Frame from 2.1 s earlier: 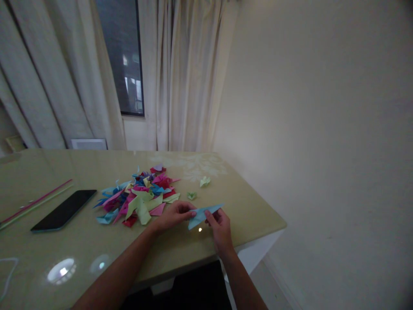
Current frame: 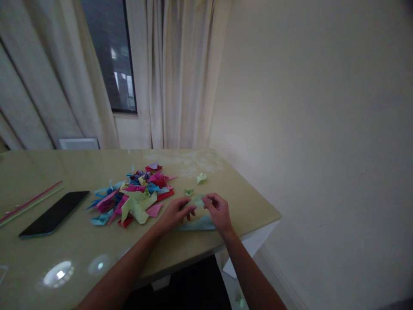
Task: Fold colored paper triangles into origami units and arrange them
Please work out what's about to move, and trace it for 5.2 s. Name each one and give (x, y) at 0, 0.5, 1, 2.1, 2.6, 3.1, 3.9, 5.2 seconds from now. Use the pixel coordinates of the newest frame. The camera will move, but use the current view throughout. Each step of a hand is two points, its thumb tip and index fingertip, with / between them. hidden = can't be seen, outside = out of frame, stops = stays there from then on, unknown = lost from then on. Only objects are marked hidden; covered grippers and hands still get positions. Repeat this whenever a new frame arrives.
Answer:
light green paper triangle: (197, 203) (204, 215) (199, 222) (181, 229) stops
pink paper triangle: (154, 210) (154, 210) (158, 211) (173, 205) (201, 212) (205, 212) (198, 219) (197, 216)
red paper triangle: (165, 195) (165, 195) (165, 195) (176, 193) (175, 194) (175, 194) (176, 193) (181, 180)
left hand: (197, 206)/(195, 210) (197, 217)/(199, 210) (158, 203)/(156, 206) (175, 206)/(171, 204) (198, 216)/(204, 205) (195, 213)/(200, 206) (170, 200)/(167, 201) (171, 193)/(173, 191)
right hand: (204, 198)/(203, 199) (210, 210)/(211, 206) (208, 214)/(208, 212) (206, 215)/(206, 214) (209, 211)/(207, 210) (211, 213)/(209, 213) (206, 215)/(206, 208) (213, 218)/(209, 217)

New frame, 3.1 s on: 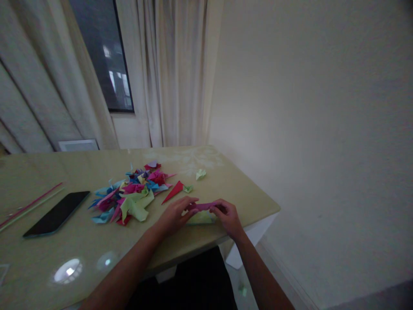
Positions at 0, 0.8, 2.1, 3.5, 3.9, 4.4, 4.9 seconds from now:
pink paper triangle: (203, 207) (197, 214) (196, 211) (202, 223) stops
red paper triangle: (174, 190) (175, 189) (179, 177) (200, 210) (195, 215) stops
blue origami crane: hidden (152, 186) (152, 186) (152, 186) (158, 184) (167, 182) (190, 192)
left hand: (194, 208)/(199, 202) (170, 197)/(167, 197) (170, 190)/(172, 188) (192, 214)/(185, 221) (159, 190)/(160, 182) (164, 190)/(169, 185) (183, 202)/(190, 201)
right hand: (209, 207)/(208, 207) (205, 209)/(205, 203) (212, 212)/(208, 211) (209, 205)/(209, 213) (204, 210)/(204, 207) (205, 208)/(205, 204) (189, 198)/(190, 193)

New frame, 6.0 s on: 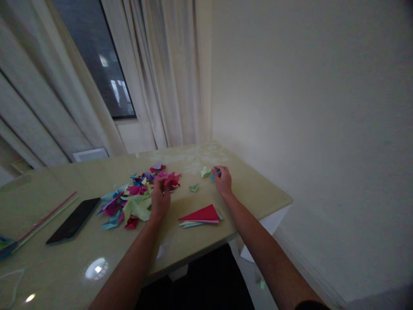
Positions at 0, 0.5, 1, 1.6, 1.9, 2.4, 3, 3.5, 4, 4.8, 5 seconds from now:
red origami crane: (169, 183) (202, 174) (209, 173) (207, 175) (210, 172) stops
light pink origami crane: hidden (164, 177) (169, 177) (187, 181) (192, 187) (190, 183) (223, 170) (223, 172) stops
light blue paper triangle: (162, 188) (162, 188) (162, 188) (162, 188) (162, 188) (162, 188) (167, 186) (171, 177) (193, 183) (203, 209) (202, 212)
left hand: (168, 181)/(168, 180) (185, 191)/(186, 183) (174, 185)/(175, 176) (181, 182)/(184, 180) (186, 186)/(187, 186) (190, 187)/(190, 186) (164, 188)/(162, 187) (170, 179)/(170, 174) (185, 187)/(188, 184) (196, 207)/(194, 213) (196, 205)/(197, 202)
right hand: (213, 169)/(212, 169) (206, 172)/(206, 172) (210, 172)/(210, 169) (203, 175)/(201, 169) (192, 186)/(192, 186) (191, 186)/(191, 186) (223, 170)/(223, 170) (216, 172)/(215, 168) (197, 180)/(194, 176) (205, 170)/(203, 179) (204, 172)/(202, 181)

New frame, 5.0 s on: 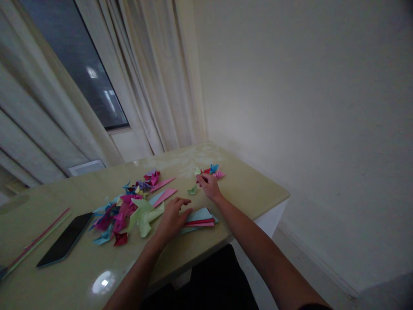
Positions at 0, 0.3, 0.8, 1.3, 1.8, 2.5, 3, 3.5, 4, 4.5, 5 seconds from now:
pink paper triangle: (166, 195) (168, 193) (178, 189) (201, 210) (202, 219) stops
large light green origami crane: (144, 216) (144, 216) (144, 216) (144, 216) (140, 213) (170, 184) (178, 167) (194, 161) stops
light blue paper triangle: (156, 198) (156, 198) (156, 198) (156, 198) (156, 198) hidden hidden (161, 195) (177, 194) (183, 199) (193, 202)
left hand: (191, 209)/(192, 206) (163, 200)/(163, 200) (169, 197)/(171, 194) (191, 215)/(192, 214) (147, 208)/(140, 204) (169, 176)/(170, 179) (155, 182)/(157, 180) (152, 200)/(157, 200) (170, 194)/(176, 197) (175, 196)/(178, 193) (183, 201)/(189, 204)
right hand: (196, 174)/(196, 184) (195, 176)/(196, 185) (196, 176)/(196, 184) (196, 175)/(197, 184) (195, 175)/(196, 183) (179, 195)/(175, 167) (180, 163)/(183, 163) (202, 156)/(205, 152) (180, 189)/(183, 190) (180, 191)/(179, 188) (185, 183)/(185, 183)

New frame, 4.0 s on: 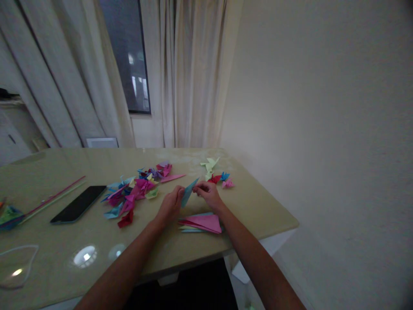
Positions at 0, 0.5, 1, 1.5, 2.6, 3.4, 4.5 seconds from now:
light blue paper triangle: (188, 192) (193, 198) (204, 205) (204, 219) stops
small green origami flower: (152, 195) (152, 195) (152, 195) (153, 185) (206, 184) (206, 187) hidden
magenta origami crane: (142, 187) (142, 187) (142, 187) (142, 187) (144, 184) (170, 183) (188, 197)
left hand: (183, 190)/(185, 195) (187, 194)/(189, 191) (194, 201)/(197, 205) (165, 193)/(164, 187) (152, 188)/(150, 180) (171, 187)/(170, 186) (186, 196)/(187, 195)
right hand: (193, 188)/(194, 190) (193, 191)/(191, 187) (198, 183)/(196, 183) (200, 183)/(200, 183) (208, 179)/(208, 182) (202, 185)/(202, 186) (191, 194)/(191, 193)

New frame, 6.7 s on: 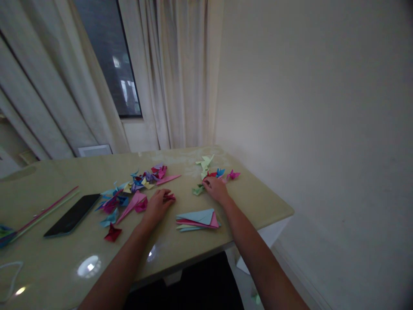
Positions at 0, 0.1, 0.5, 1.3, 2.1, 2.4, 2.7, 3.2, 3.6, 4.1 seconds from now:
small green origami flower: (200, 189) (197, 189) (193, 193) stops
small dark pink origami flower: (170, 197) (171, 197) (182, 198) stops
magenta origami flower: (141, 203) (141, 203) (141, 203) (190, 193) (204, 183) (203, 186) stops
pink paper triangle: (132, 204) (132, 204) (132, 204) (132, 204) (162, 196) (159, 195) (161, 188) (176, 190) (196, 203) (206, 216)
left hand: (174, 198)/(171, 193) (175, 197)/(172, 196) (179, 196)/(180, 188) (186, 202)/(192, 196) (155, 198)/(159, 196) (158, 198)/(153, 198) (165, 193)/(163, 191) (175, 193)/(182, 189) (189, 201)/(194, 198) (200, 211)/(205, 208)
right hand: (203, 183)/(202, 185) (200, 185)/(199, 186) (194, 187)/(194, 185) (188, 198)/(187, 192) (205, 183)/(207, 185) (205, 188)/(204, 188) (202, 186)/(204, 188) (203, 181)/(205, 185) stops

